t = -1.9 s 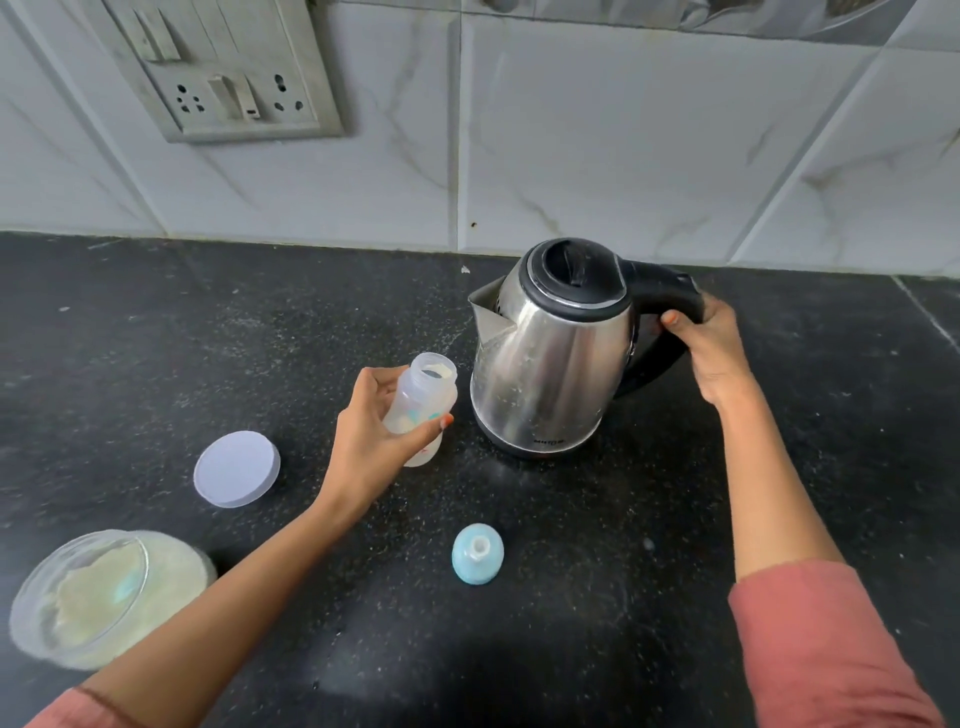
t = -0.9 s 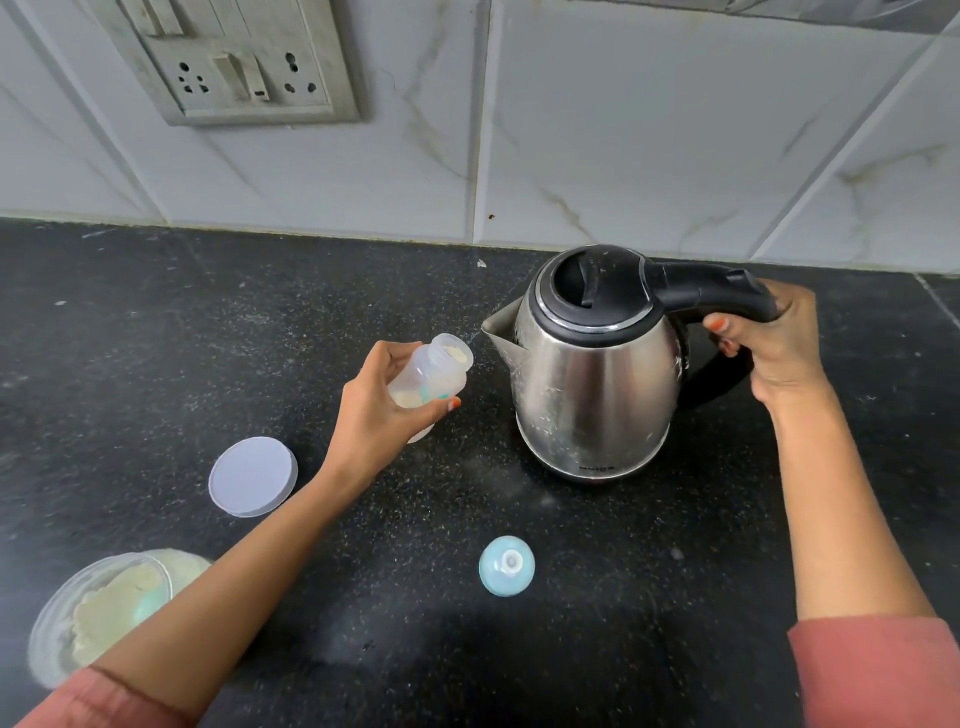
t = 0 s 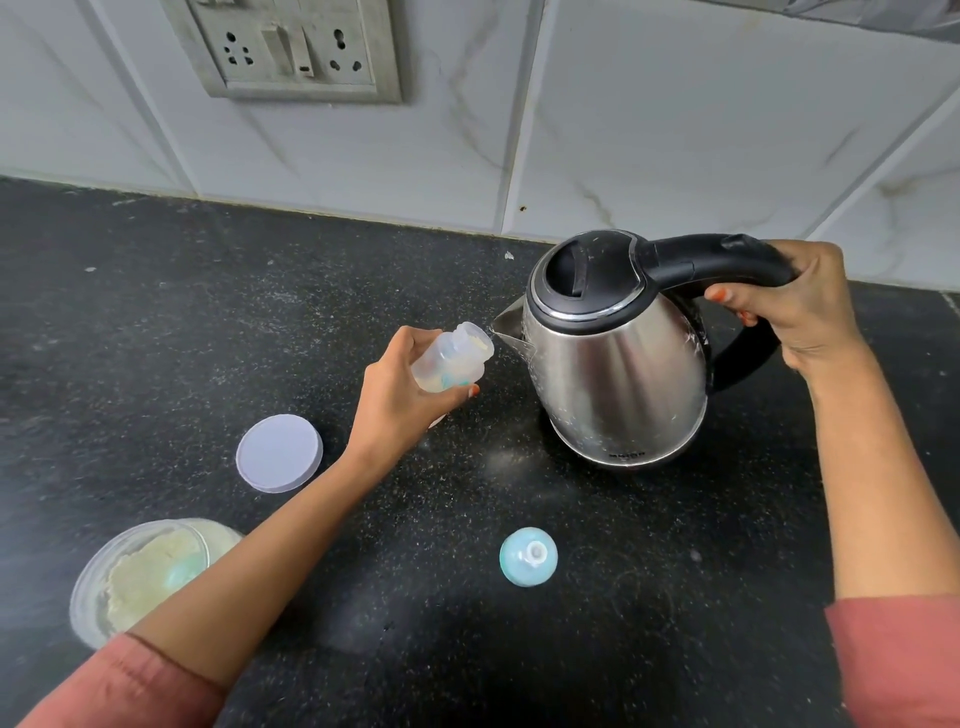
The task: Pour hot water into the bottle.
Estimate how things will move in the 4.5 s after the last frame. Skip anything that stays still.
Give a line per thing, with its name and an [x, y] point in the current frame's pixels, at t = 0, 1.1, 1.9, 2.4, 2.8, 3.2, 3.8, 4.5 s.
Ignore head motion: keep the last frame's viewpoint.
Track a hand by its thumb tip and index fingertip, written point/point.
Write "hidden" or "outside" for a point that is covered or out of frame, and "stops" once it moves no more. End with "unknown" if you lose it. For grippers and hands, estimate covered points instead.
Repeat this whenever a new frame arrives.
right hand: [699, 283]/[713, 251] [694, 276]/[699, 241] [685, 277]/[695, 244] [684, 277]/[694, 244] [679, 275]/[689, 240] [681, 275]/[689, 243] [680, 276]/[687, 241] [677, 276]/[681, 248]

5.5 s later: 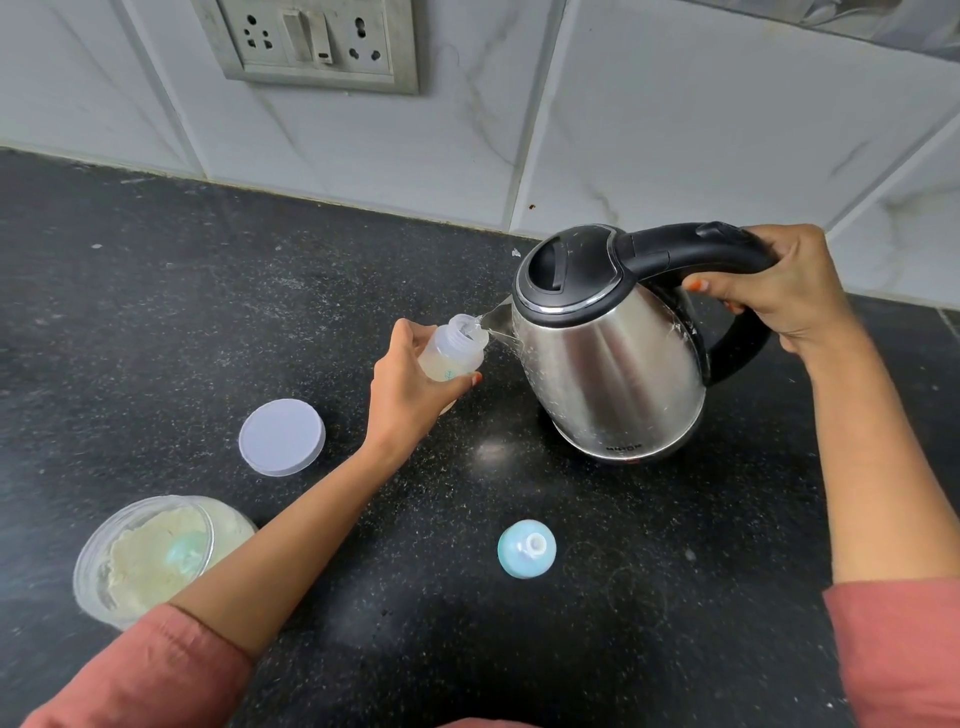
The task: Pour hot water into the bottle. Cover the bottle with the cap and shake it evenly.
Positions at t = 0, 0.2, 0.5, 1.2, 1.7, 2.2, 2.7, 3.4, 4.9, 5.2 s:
stainless steel electric kettle: [603, 348] [602, 348] [600, 349] [601, 349] [604, 350] [637, 356] [689, 364] [706, 371] [656, 437] [656, 437]
clear plastic baby bottle: [451, 357] [450, 358] [450, 357] [450, 358] [452, 359] [468, 362] [482, 373] [508, 384] [423, 564] [419, 562]
left hand: [478, 377]/[436, 339] [478, 375]/[435, 338] [476, 374]/[434, 338] [477, 374]/[434, 337] [480, 375]/[437, 338] [498, 378]/[455, 339] [510, 387]/[470, 347] [534, 401]/[496, 358] [452, 598]/[419, 526] [447, 595]/[412, 528]
right hand: [685, 275]/[696, 252] [682, 276]/[693, 253] [681, 273]/[690, 252] [682, 274]/[688, 252] [686, 276]/[696, 253] [724, 295]/[740, 268] [810, 314]/[795, 302] [805, 346]/[791, 316] [498, 562]/[529, 502] [507, 546]/[541, 485]

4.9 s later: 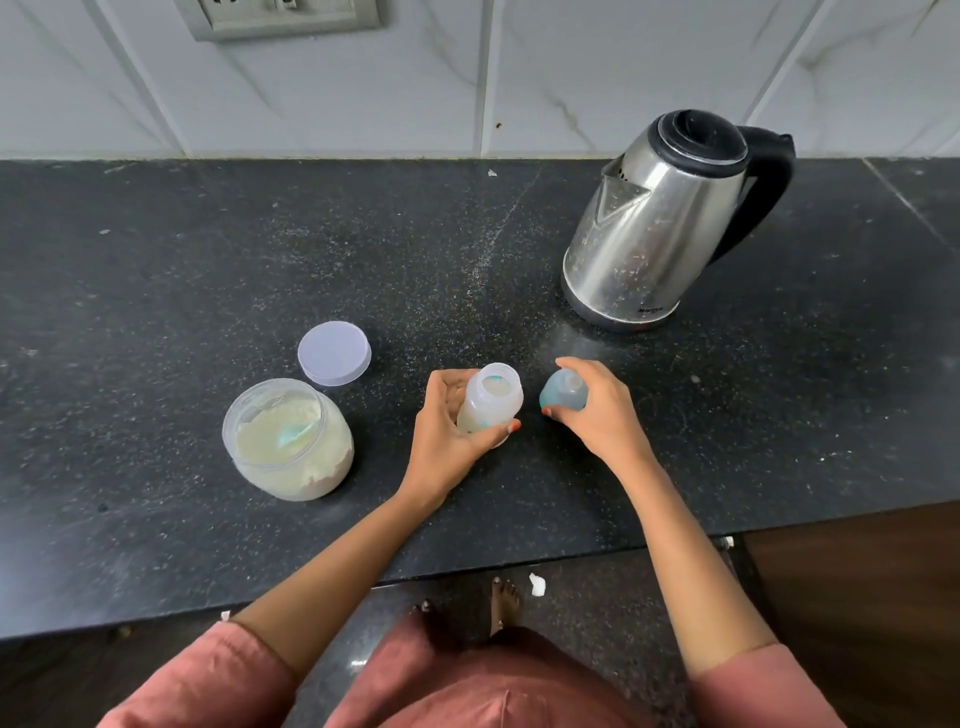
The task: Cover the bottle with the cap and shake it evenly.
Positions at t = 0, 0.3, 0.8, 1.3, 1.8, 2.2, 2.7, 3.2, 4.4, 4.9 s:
blue bottle cap with clear cover: [564, 392] [571, 366] [501, 372] [491, 376] stops
left hand: [518, 426]/[479, 377] [513, 429]/[473, 381] [509, 432]/[483, 379] stops
right hand: [544, 410]/[558, 360] [552, 383]/[568, 332] [480, 395]/[480, 326] [462, 395]/[479, 341] [515, 383]/[451, 350] [459, 389]/[507, 348] [461, 393]/[485, 349] [480, 421]/[484, 356] [480, 421]/[490, 357] [475, 421]/[478, 368]

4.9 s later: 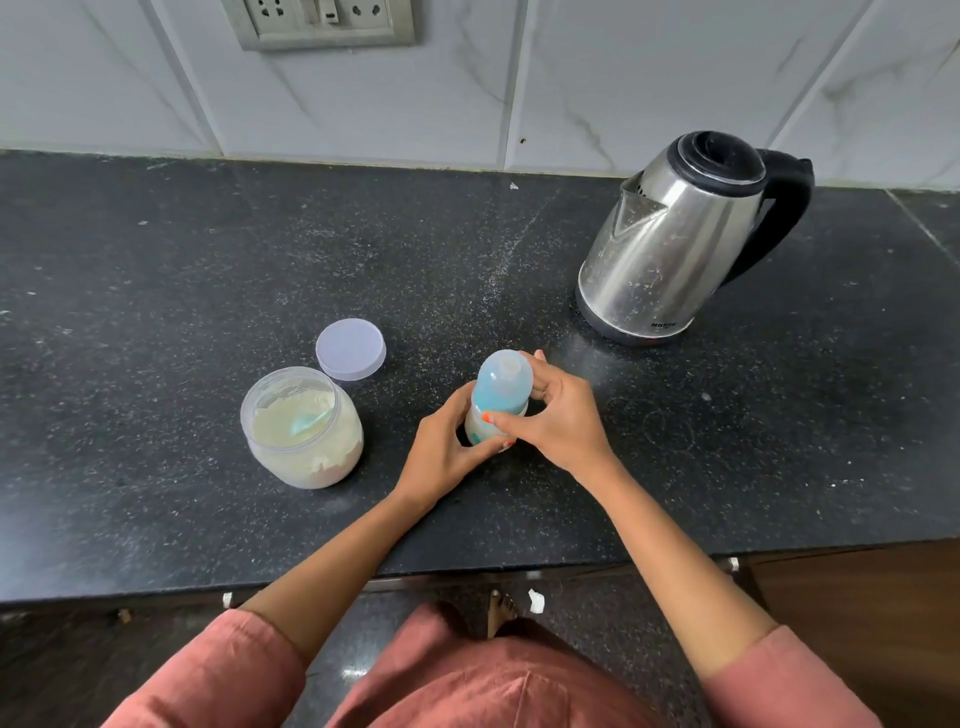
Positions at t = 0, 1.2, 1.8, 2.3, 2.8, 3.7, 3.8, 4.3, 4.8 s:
clear plastic baby bottle: [494, 420] [495, 420] [493, 425] [556, 389] [535, 395] [547, 389] [527, 424] [578, 362] [532, 409]
blue bottle cap with clear cover: [504, 383] [504, 383] [504, 384] [613, 337] [591, 343] [608, 331] [563, 351] [650, 324] [589, 343]
left hand: [513, 440]/[493, 380] [512, 430]/[498, 382] [493, 444]/[491, 389] [470, 417]/[454, 364] [467, 407]/[453, 361] stops
right hand: [484, 421]/[489, 369] [478, 416]/[493, 366] [470, 434]/[500, 378] [553, 372]/[568, 363] [552, 367]/[546, 361] [555, 368]/[557, 358] [521, 402]/[529, 386] [591, 341]/[592, 331] [546, 383]/[540, 369]

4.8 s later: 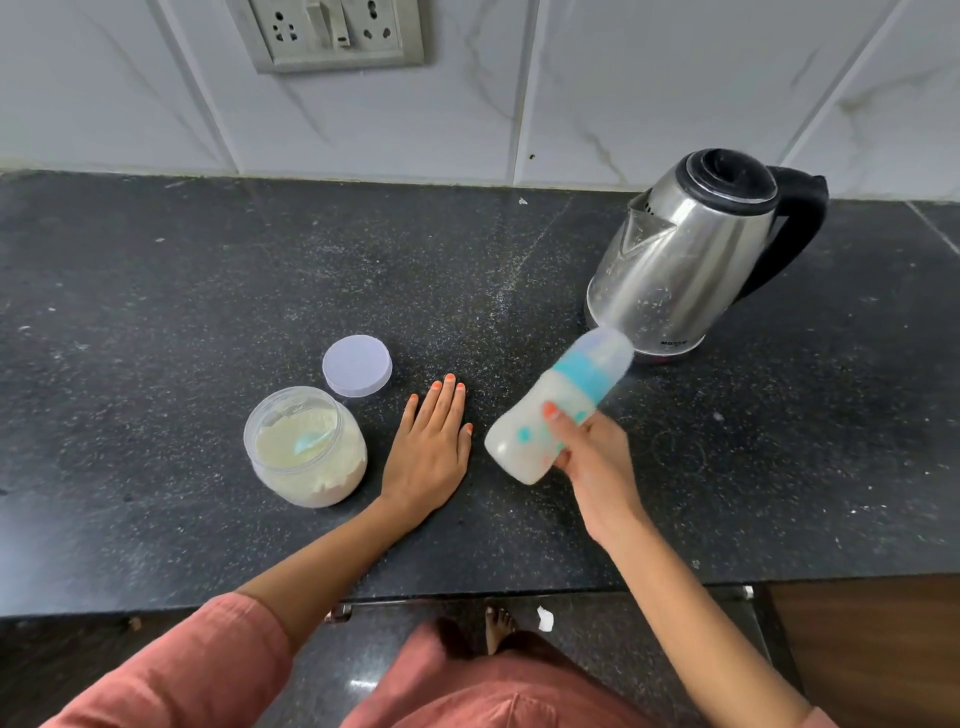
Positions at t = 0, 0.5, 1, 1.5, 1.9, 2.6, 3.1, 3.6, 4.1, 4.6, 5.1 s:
clear plastic baby bottle: [535, 431] [548, 419] [594, 383] [542, 445] [535, 458] [568, 427] [535, 472] [573, 419] [596, 403] [540, 451] [537, 471]
blue bottle cap with clear cover: [594, 365] [610, 353] [676, 358] [599, 373] [588, 384] [639, 374] [578, 390] [646, 362] [681, 378] [594, 375] [576, 393]
right hand: [550, 405]/[545, 390] [565, 393]/[559, 379] [608, 365]/[607, 353] [554, 420]/[549, 402] [546, 436]/[540, 420] [591, 402]/[576, 389] [533, 451]/[539, 429] [594, 395]/[588, 379] [610, 385]/[607, 372] [549, 422]/[548, 406] [532, 449]/[542, 431]

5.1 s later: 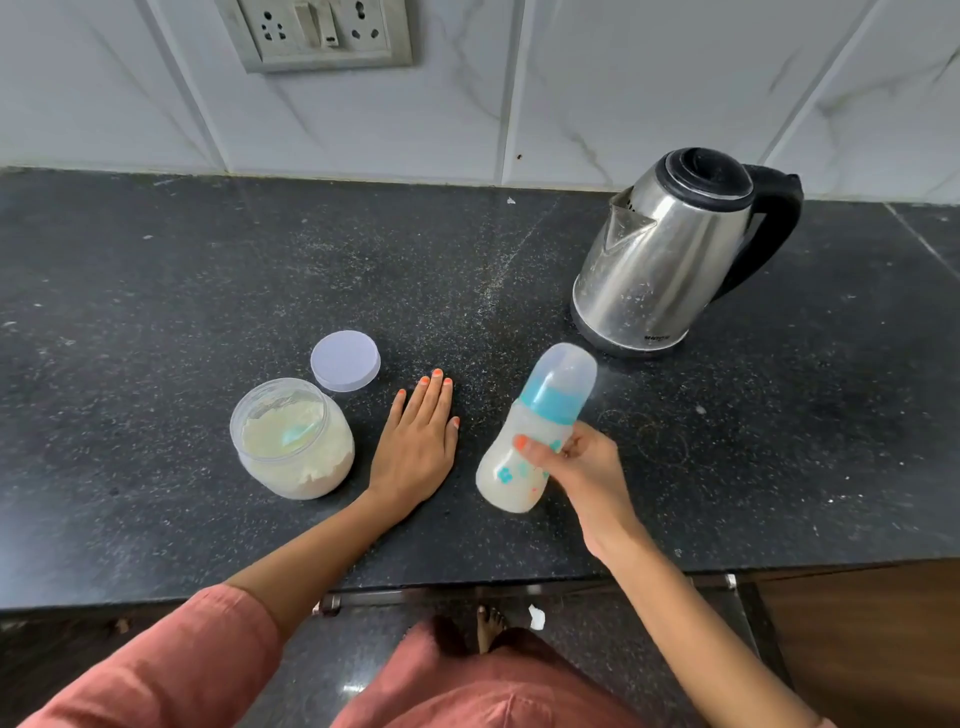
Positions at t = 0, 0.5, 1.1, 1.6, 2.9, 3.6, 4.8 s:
clear plastic baby bottle: [521, 459] [553, 407] [527, 449] [526, 464] [563, 419] [537, 445] [536, 447]
blue bottle cap with clear cover: [558, 383] [622, 351] [580, 375] [561, 381] [628, 362] [582, 367] [583, 368]
right hand: [515, 438]/[525, 421] [570, 383]/[566, 367] [537, 425]/[535, 406] [531, 445]/[526, 423] [582, 398]/[573, 381] [548, 421]/[539, 403] [542, 425]/[539, 405]

